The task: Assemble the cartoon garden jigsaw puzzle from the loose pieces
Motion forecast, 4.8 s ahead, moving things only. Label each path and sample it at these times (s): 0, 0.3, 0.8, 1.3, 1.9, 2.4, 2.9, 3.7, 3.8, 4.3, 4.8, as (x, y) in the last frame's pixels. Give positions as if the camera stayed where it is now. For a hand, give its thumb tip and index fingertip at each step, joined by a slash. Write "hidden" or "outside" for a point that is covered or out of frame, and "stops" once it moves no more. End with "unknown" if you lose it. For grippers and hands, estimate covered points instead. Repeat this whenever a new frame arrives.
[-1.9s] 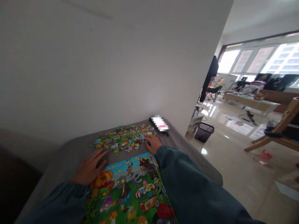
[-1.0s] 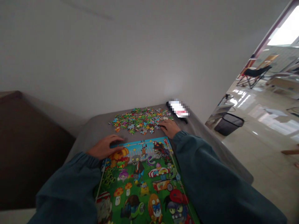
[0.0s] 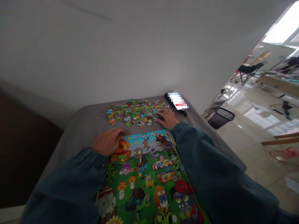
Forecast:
left hand: (122, 136)/(124, 134) (122, 137)/(124, 134) (122, 137)/(124, 134) (122, 137)/(124, 134) (123, 136)/(124, 134) (124, 135)/(125, 136) (116, 130)/(118, 129) (125, 125)/(129, 120) (124, 124)/(127, 119) (122, 124)/(124, 118) (125, 126)/(128, 117)
right hand: (157, 120)/(156, 114) (160, 119)/(159, 117) (163, 117)/(163, 113) (163, 121)/(162, 117) (162, 123)/(159, 119) (162, 130)/(161, 129) (160, 121)/(158, 120) (153, 127)/(148, 122) (152, 127)/(148, 123) (154, 126)/(149, 123) (155, 125)/(153, 124)

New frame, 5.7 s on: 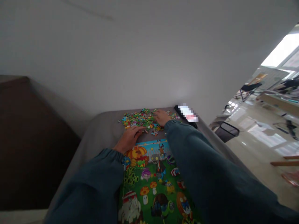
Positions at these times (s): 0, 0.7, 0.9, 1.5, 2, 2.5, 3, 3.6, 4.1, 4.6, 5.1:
small green jigsaw piece: hidden (132, 125) (132, 125) (140, 132) (156, 143) (155, 144) (156, 146) (157, 146) (154, 143) stops
green and black jigsaw section: hidden (149, 120) (149, 119) (165, 139) (164, 142) (163, 143) (162, 147) (163, 146) (157, 151) stops
left hand: (141, 132)/(146, 128) (135, 124)/(137, 121) (136, 125)/(137, 120) (146, 133)/(144, 129) (159, 142)/(157, 140) (157, 142)/(155, 142) (160, 148)/(159, 147) (161, 149)/(157, 146) (158, 145)/(153, 142) (158, 145)/(156, 142) (158, 144)/(153, 139)
right hand: (155, 117)/(153, 115) (146, 125)/(147, 122) (146, 125)/(147, 122) (161, 146)/(157, 133) (159, 148)/(158, 137) (160, 145)/(158, 144) (160, 147)/(158, 147) (158, 152)/(157, 141) (159, 148)/(156, 137) (157, 153)/(153, 138) (159, 147)/(157, 143)

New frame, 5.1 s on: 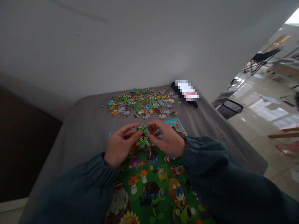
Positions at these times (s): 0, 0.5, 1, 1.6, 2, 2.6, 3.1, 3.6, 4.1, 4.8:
small green jigsaw piece: (142, 129) (139, 127) (139, 127) (140, 128) (140, 130) (141, 134) (137, 129) (137, 129) (137, 129) (135, 128)
green and black jigsaw section: (143, 140) (146, 135) (147, 133) (147, 132) (149, 133) (150, 137) (148, 133) (146, 133) (145, 135) (143, 132)
left hand: (145, 132)/(142, 126) (142, 130)/(137, 121) (142, 130)/(139, 123) (144, 131)/(140, 124) (146, 134)/(141, 127) (145, 138)/(141, 130) (142, 132)/(136, 119) (141, 133)/(138, 119) (142, 133)/(138, 120) (140, 131)/(136, 119)
right hand: (147, 135)/(145, 130) (145, 139)/(149, 140) (148, 134)/(147, 131) (147, 135)/(148, 132) (147, 137)/(148, 131) (148, 139)/(144, 130) (159, 101)/(157, 100) (156, 104)/(154, 98) (157, 109)/(154, 104) (133, 108)/(130, 102)

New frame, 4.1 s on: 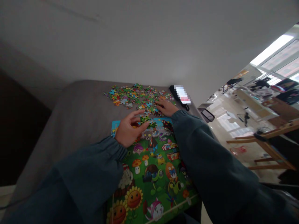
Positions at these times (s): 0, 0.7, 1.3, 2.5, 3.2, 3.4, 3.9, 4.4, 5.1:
small green jigsaw piece: (145, 119) (143, 118) (141, 115) (139, 114) (150, 133) (153, 134) stops
green and black jigsaw section: (152, 125) (151, 122) (149, 119) (148, 118) (156, 131) (159, 133) (160, 135) stops
left hand: (151, 123)/(146, 112) (150, 121)/(143, 110) (147, 118)/(140, 107) (143, 118)/(139, 111) (153, 131)/(155, 130) (155, 135)/(158, 133) (155, 138)/(158, 136) (154, 136)/(158, 133) (155, 136)/(160, 134)
right hand: (157, 106)/(154, 102) (136, 101)/(133, 95) (133, 100)/(132, 101) (134, 98)/(132, 97) (143, 99)/(141, 97) (137, 104)/(135, 97) (125, 106)/(124, 96) (144, 108)/(141, 100) (152, 109)/(149, 101)

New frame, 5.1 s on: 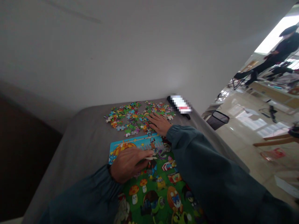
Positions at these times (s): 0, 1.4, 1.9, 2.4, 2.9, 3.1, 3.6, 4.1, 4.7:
small green jigsaw piece: (148, 158) (148, 156) (148, 156) (137, 140) (127, 130) (130, 133) (131, 135) stops
green and black jigsaw section: (153, 158) (154, 156) (154, 156) (146, 142) (135, 134) (137, 137) stops
green patterned jigsaw piece: hidden hidden hidden (149, 121) (143, 126) (140, 130) (140, 131) (140, 130) (139, 133)
left hand: (149, 159)/(154, 155) (149, 157)/(153, 153) (149, 156)/(154, 153) (142, 142)/(136, 133) (133, 133)/(126, 127) (137, 135)/(130, 129) (139, 137)/(132, 131) (140, 139)/(134, 133) (139, 139)/(135, 132)
right hand: (151, 124)/(148, 116) (147, 131)/(146, 120) (143, 132)/(140, 124) (146, 126)/(144, 123) (143, 130)/(144, 125) (139, 136)/(138, 133) (138, 136)/(138, 137) (137, 135)/(141, 139) (138, 140)/(137, 134)

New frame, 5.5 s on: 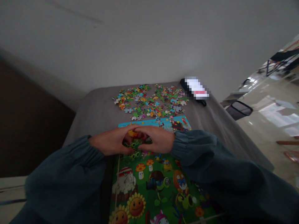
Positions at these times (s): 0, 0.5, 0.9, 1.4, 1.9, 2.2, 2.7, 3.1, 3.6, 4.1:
small green jigsaw piece: (132, 145) (129, 149) (127, 152) (124, 156) (124, 155) stops
green and black jigsaw section: (137, 151) (134, 154) (132, 157) (129, 160) (129, 158) stops
green patterned jigsaw piece: (137, 143) hidden hidden hidden hidden hidden (129, 149) stops
left hand: (136, 152)/(144, 130) (123, 116)/(122, 117) (127, 119)/(128, 120) (129, 120)/(129, 121) (131, 121)/(132, 122) (132, 121)/(132, 122) (134, 124)/(133, 124) stops
right hand: (138, 148)/(132, 136) (136, 173)/(125, 154) (135, 176)/(124, 155) (139, 169)/(128, 155) (134, 179)/(124, 159) (134, 180)/(123, 159) (143, 158)/(131, 146) (141, 168)/(128, 157) (139, 165)/(126, 154) (172, 105)/(170, 101)

